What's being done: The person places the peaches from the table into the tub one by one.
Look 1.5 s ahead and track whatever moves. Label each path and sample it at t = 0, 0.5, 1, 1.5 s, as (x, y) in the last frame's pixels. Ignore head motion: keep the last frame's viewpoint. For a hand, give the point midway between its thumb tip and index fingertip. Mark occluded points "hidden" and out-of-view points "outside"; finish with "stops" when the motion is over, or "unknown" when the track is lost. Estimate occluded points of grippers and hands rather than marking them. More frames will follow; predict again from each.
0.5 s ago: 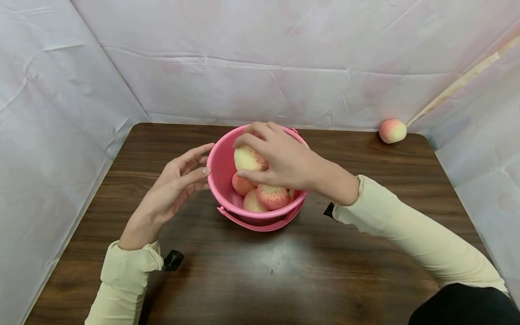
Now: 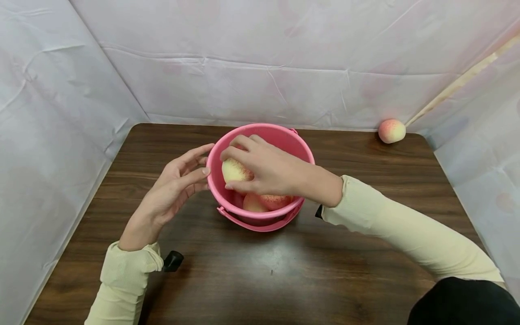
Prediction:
yellow and pink speckled peach: (237, 170) (234, 184) (237, 186) (238, 186)

